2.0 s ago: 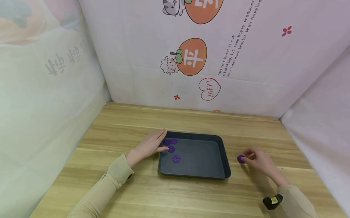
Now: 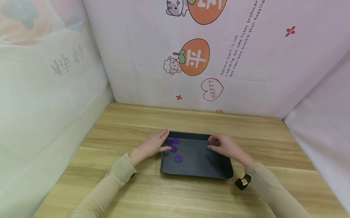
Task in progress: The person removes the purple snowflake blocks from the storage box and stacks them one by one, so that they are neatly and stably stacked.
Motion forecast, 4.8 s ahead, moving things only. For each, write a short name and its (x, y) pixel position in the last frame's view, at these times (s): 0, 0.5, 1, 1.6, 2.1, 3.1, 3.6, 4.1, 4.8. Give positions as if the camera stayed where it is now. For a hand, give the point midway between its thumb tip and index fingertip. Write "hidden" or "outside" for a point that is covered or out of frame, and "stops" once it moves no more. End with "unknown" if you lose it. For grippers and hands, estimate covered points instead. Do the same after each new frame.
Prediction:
right hand: (212, 145) (202, 148) (194, 149) (187, 155) (184, 158) stops

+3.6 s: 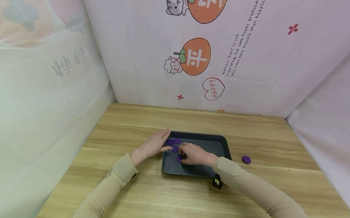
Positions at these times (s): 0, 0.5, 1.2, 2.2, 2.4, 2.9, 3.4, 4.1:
purple snowflake block: (180, 159) (180, 159) (180, 160) (194, 154) (198, 151) (209, 150) (218, 148) (229, 149)
right hand: (184, 159) (185, 159) (184, 160) (198, 155) (204, 153) (214, 151) (223, 150) (235, 151)

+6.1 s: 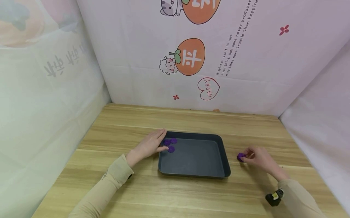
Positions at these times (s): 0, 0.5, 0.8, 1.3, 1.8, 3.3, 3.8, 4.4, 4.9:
right hand: (246, 158) (246, 159) (246, 159) (246, 159) (246, 158) (211, 142) (198, 143) (188, 145) (181, 149)

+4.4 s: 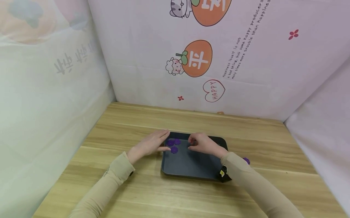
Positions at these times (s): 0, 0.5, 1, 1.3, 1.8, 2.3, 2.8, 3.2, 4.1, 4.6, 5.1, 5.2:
purple snowflake block: (174, 150) (174, 150) (174, 150) (174, 150) (174, 150) (174, 150) (174, 150) (175, 150) (186, 152) (196, 151) (205, 148) (208, 147)
right hand: (192, 146) (185, 150) (180, 150) (179, 150) (178, 151) (179, 150) (179, 151) (180, 150) (190, 152) (200, 152) (210, 149) (213, 148)

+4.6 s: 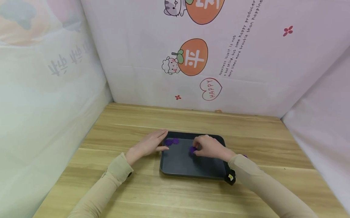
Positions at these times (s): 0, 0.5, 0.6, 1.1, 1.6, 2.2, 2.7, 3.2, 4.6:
purple snowflake block: (193, 150) (202, 146) (205, 146) (215, 145) (222, 145) (234, 149) (240, 152) (242, 155) (243, 156)
right hand: (197, 151) (208, 147) (211, 147) (220, 146) (227, 147) (238, 151) (244, 155) (247, 157) (248, 158)

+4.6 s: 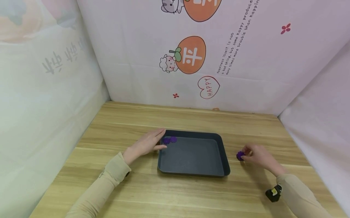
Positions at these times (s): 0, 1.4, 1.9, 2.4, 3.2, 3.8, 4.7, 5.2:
right hand: (246, 156) (238, 149) (221, 141) (206, 138) (187, 140) (179, 140) (176, 142) (175, 142)

